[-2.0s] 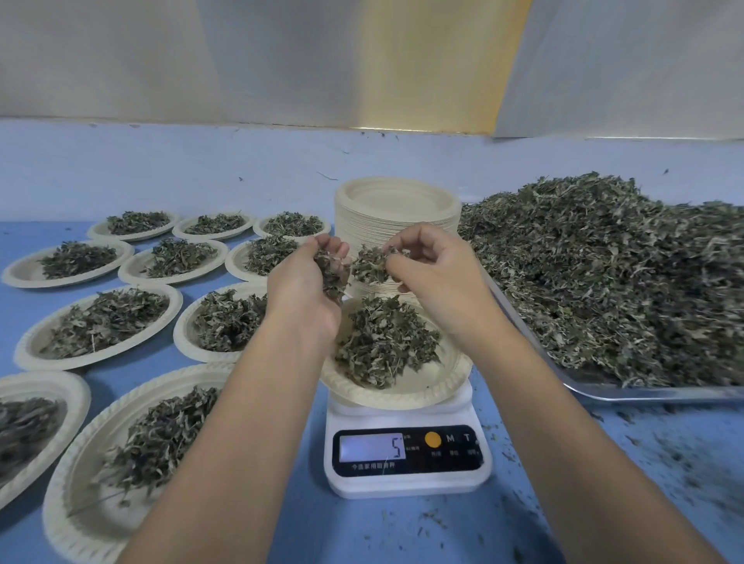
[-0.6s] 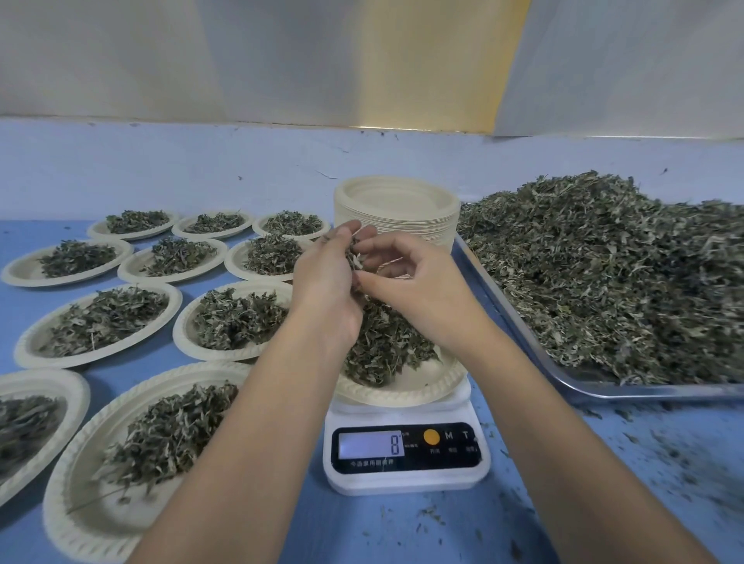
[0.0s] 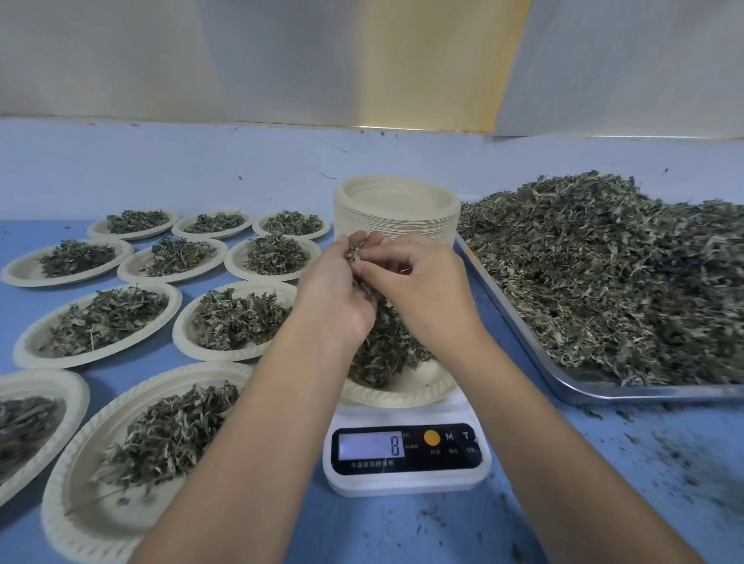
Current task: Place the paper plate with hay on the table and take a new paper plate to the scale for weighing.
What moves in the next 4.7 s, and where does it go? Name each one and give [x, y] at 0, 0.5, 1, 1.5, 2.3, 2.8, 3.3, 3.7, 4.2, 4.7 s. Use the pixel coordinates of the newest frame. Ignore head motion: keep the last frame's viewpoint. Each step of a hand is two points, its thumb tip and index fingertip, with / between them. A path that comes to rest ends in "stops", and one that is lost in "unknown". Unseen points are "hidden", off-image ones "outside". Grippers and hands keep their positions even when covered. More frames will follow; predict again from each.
small handful of hay: [356, 265] [309, 259] [312, 268] [364, 273] [333, 273] [326, 274] [371, 270] [475, 249] [573, 272] hidden
left hand: [348, 236]/[371, 234] [297, 234]/[314, 222] [305, 242]/[317, 236] [348, 212]/[387, 231] [326, 242]/[337, 232] [321, 246]/[329, 237] [369, 243]/[380, 240] [480, 222]/[490, 213] [574, 241]/[572, 251] [563, 248]/[584, 254]
right hand: [352, 263]/[348, 250] [338, 314]/[347, 286] [359, 260]/[363, 259] [362, 263]/[360, 244] [376, 260]/[374, 251] [378, 276]/[372, 271] [387, 243]/[385, 233] [477, 219]/[472, 213] [598, 265]/[577, 263] [568, 270]/[565, 243]

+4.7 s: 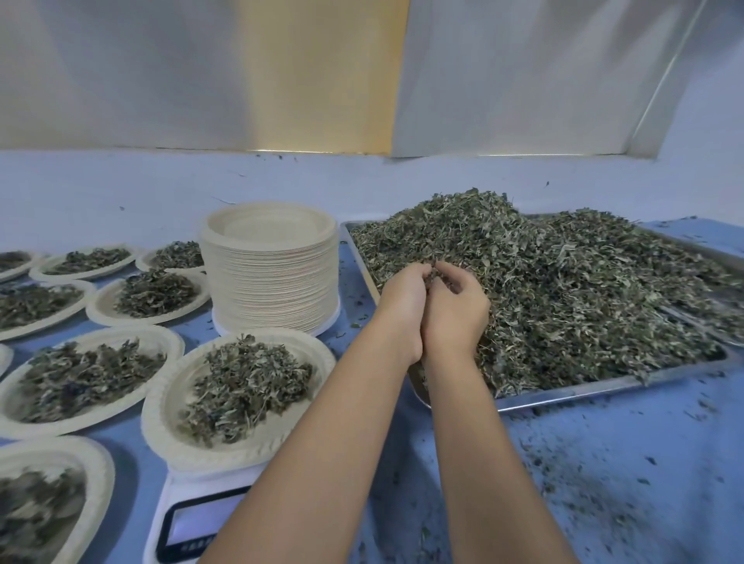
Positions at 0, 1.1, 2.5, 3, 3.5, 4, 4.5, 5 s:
paper plate with hay: [241, 398] [241, 398] [19, 353] outside outside outside outside outside
left hand: [429, 267]/[447, 273] [169, 312]/[187, 290] outside unknown
right hand: [441, 288]/[437, 261] [311, 302]/[286, 295] [94, 306]/[88, 313] outside outside outside outside [130, 228]/[103, 226]

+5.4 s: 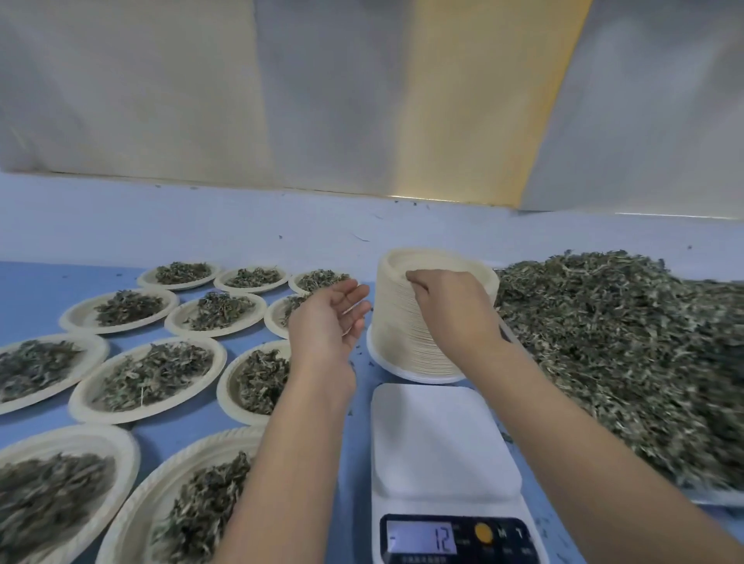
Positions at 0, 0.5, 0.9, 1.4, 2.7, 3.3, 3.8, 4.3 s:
paper plate: [438, 270] [439, 272] [439, 259] [409, 269] [435, 427] [448, 433] stops
left hand: [338, 298]/[358, 284] [351, 302]/[369, 288] [364, 306]/[379, 294] [351, 290]/[356, 304] [367, 371]/[359, 388] [375, 343]/[371, 362] [553, 353]/[558, 377] [570, 360]/[582, 381]
right hand: [427, 287]/[417, 284] [427, 290]/[413, 285] [430, 275]/[412, 264] [385, 322]/[382, 284] [486, 368]/[517, 397] [506, 367]/[530, 391] [572, 390]/[590, 361] [554, 394]/[560, 357]

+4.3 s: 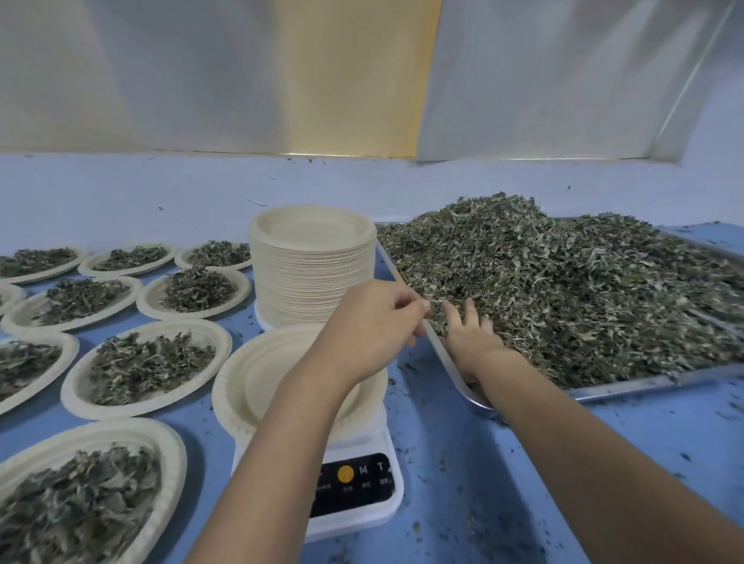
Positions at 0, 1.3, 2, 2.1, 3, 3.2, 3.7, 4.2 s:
bunch of hay: hidden [460, 313] [316, 291] [287, 324] [280, 383] stops
small handful of hay: hidden hidden hidden hidden [313, 270] [322, 251] [301, 281] [292, 288]
left hand: [424, 298]/[437, 316] [399, 301]/[413, 319] [217, 228]/[249, 229] [205, 226]/[236, 222] [223, 244]/[252, 242] [262, 260]/[283, 256] [292, 263]/[321, 261] [292, 267]/[306, 259]
right hand: [440, 334]/[447, 298] [462, 291]/[456, 281] [330, 261]/[320, 246] [299, 290]/[286, 283] [295, 267]/[273, 270] [307, 254]/[287, 246] [283, 289]/[280, 246] [319, 260]/[297, 250]

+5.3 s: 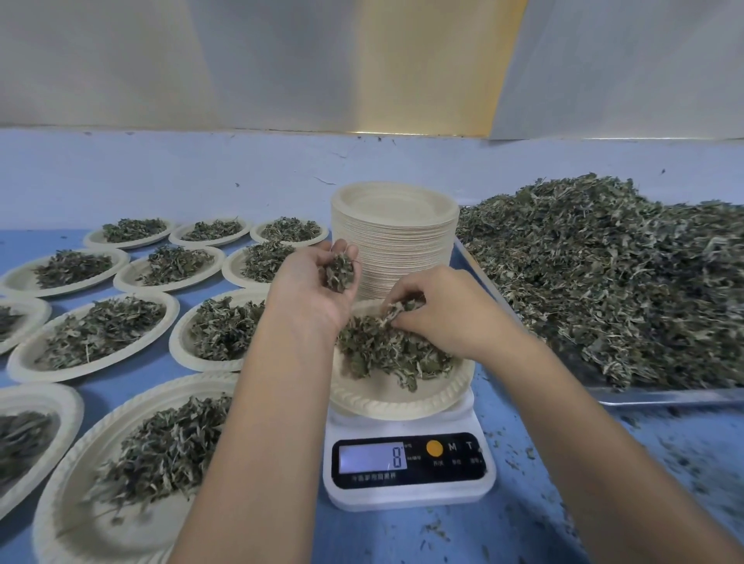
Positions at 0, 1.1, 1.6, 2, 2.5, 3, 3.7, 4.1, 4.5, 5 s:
small handful of hay: [338, 272] [385, 288] [362, 285] [345, 283] [326, 280] [333, 281] [529, 272] [571, 289] hidden hidden
left hand: [340, 256]/[344, 240] [373, 268]/[379, 254] unknown
right hand: [389, 315]/[381, 307] [376, 269]/[347, 242] [377, 267]/[341, 259] [390, 226]/[355, 224] [371, 307]/[383, 313] [384, 281]/[384, 296] [562, 267]/[538, 259] [598, 267]/[596, 262] [556, 281]/[570, 243] [464, 243]/[454, 224]

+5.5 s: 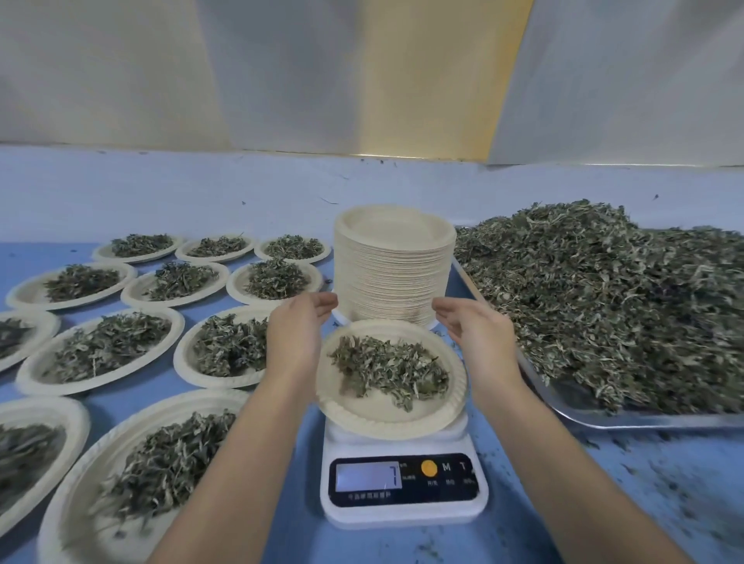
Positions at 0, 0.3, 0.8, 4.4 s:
paper plate: [389, 379] [389, 379] [373, 369] hidden
bunch of hay: [389, 369] [389, 369] [372, 358] hidden
left hand: [313, 303]/[338, 294] [314, 313]/[335, 306] [323, 325]/[331, 311] [278, 235]/[297, 219]
right hand: [451, 317]/[431, 299] [446, 327]/[424, 306] [434, 315]/[415, 290] [321, 231]/[314, 225]

